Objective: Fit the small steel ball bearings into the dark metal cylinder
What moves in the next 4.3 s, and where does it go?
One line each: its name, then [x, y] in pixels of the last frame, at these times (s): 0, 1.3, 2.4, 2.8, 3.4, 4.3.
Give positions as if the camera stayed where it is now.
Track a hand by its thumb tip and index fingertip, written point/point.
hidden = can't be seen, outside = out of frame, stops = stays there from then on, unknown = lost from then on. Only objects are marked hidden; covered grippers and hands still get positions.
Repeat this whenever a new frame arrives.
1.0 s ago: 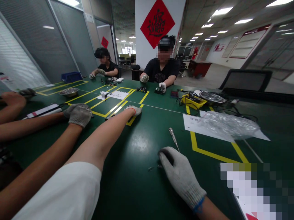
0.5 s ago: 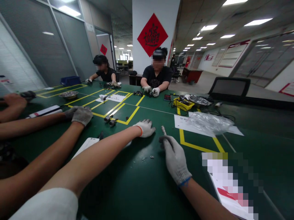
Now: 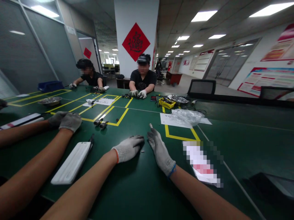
dark metal cylinder: [104, 125] hidden [131, 129] [148, 140] [154, 140] [153, 141]
left hand: [140, 147]/[146, 141] [111, 128]/[109, 124] [133, 128]/[135, 120] [148, 142]/[149, 130] [139, 146]/[141, 145] [140, 146]/[140, 147]
right hand: [155, 133]/[151, 126] [158, 134]/[148, 129] [145, 142]/[150, 130] [146, 144]/[145, 137] [148, 142]/[150, 141] [149, 145]/[149, 143]

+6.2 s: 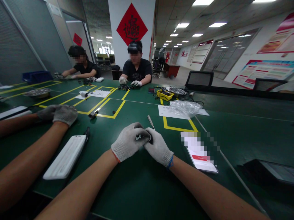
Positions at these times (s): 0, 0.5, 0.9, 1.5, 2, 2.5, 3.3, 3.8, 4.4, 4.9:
left hand: [147, 137]/[147, 138] [148, 138]/[149, 139] [145, 139]/[146, 139] [143, 135]/[143, 135] [142, 131]/[143, 131] [142, 131]/[144, 129] [144, 133]/[147, 131] [145, 133]/[146, 133] [146, 136]/[146, 137] [140, 130]/[145, 129]
right hand: [144, 142]/[142, 139] [144, 142]/[142, 139] [143, 142]/[143, 140] [143, 140]/[143, 139] [142, 136]/[142, 135] [142, 138]/[142, 135] [142, 138]/[143, 138] [142, 138]/[143, 138] [142, 141]/[141, 138] [143, 137]/[143, 135]

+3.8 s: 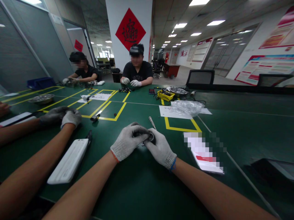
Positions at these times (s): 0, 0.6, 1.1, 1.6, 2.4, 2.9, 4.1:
left hand: [147, 135]/[148, 135] [148, 138]/[148, 139] [142, 131]/[146, 130] [140, 140]/[142, 140] [143, 133]/[144, 131] [148, 136]/[149, 136] [147, 138]/[148, 139]

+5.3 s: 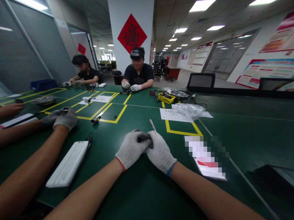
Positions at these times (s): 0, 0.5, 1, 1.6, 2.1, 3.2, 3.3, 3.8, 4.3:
dark metal cylinder: [150, 142] [151, 143] [150, 141] [152, 139] [150, 138] [154, 134] [154, 134] [154, 135] [152, 136]
left hand: [148, 141]/[150, 142] [148, 140]/[147, 141] [150, 140]/[146, 136] [139, 142]/[142, 139] [139, 143]/[142, 143] [140, 145]/[142, 144] [140, 145]/[142, 144] [142, 146]/[143, 145] [143, 147]/[143, 146]
right hand: [147, 145]/[144, 141] [147, 144]/[144, 139] [145, 145]/[143, 140] [145, 140]/[146, 138] [142, 139]/[145, 139] [146, 135]/[149, 134] [147, 135]/[149, 133] [146, 135]/[148, 133] [144, 137]/[147, 136]

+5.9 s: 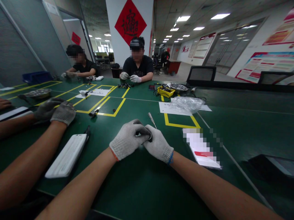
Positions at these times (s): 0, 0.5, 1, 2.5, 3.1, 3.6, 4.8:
left hand: [147, 136]/[147, 137] [147, 136]/[148, 138] [148, 136]/[145, 133] [148, 134]/[144, 129] [149, 131]/[146, 128] [146, 135]/[149, 135] [146, 136]/[146, 136]

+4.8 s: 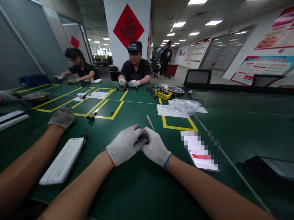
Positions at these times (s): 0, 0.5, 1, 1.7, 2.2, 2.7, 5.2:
left hand: [144, 139]/[144, 140] [139, 130]/[140, 131] [138, 131]/[140, 131] [141, 132]/[143, 132] [145, 141]/[146, 142] [145, 140]/[141, 136] [148, 142]/[149, 134]

